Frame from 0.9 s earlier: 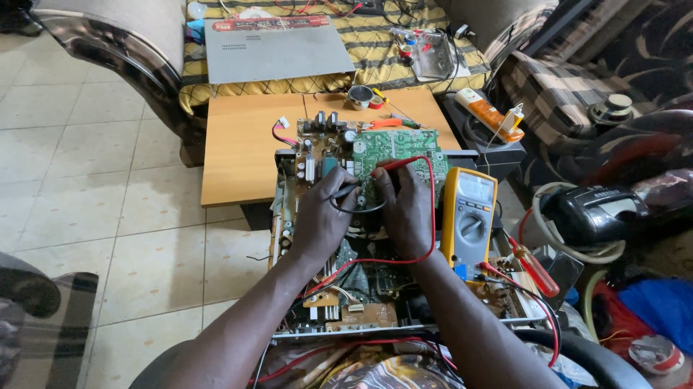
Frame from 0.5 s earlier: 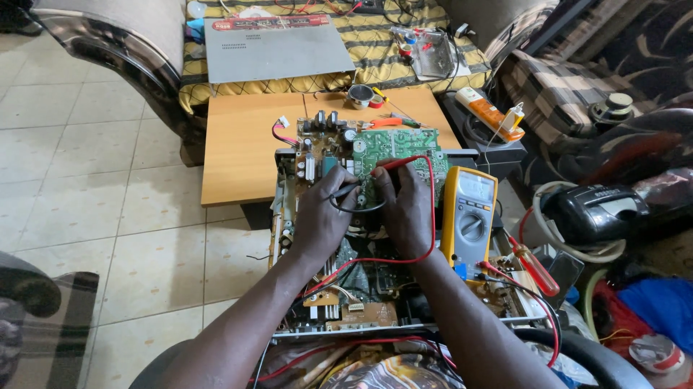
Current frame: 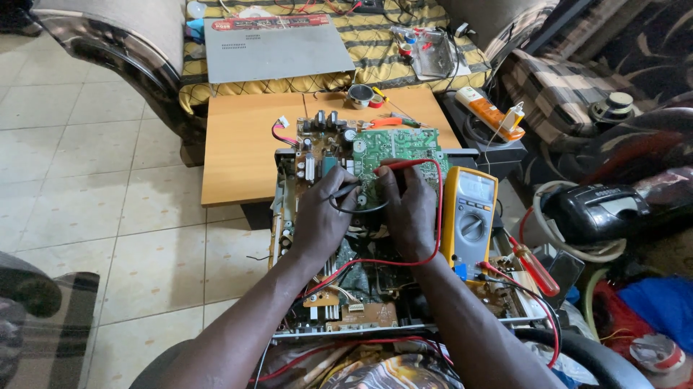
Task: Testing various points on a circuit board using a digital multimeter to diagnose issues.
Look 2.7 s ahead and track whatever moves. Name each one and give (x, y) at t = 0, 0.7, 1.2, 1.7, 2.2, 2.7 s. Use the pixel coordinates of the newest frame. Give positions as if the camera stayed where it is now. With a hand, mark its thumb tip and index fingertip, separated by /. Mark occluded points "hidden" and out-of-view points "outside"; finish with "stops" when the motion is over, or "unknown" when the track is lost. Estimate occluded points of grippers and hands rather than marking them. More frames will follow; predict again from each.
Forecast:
right hand: (382, 169)/(382, 162) (395, 171)/(394, 167) (399, 172)/(399, 168) (385, 176)/(384, 172) stops

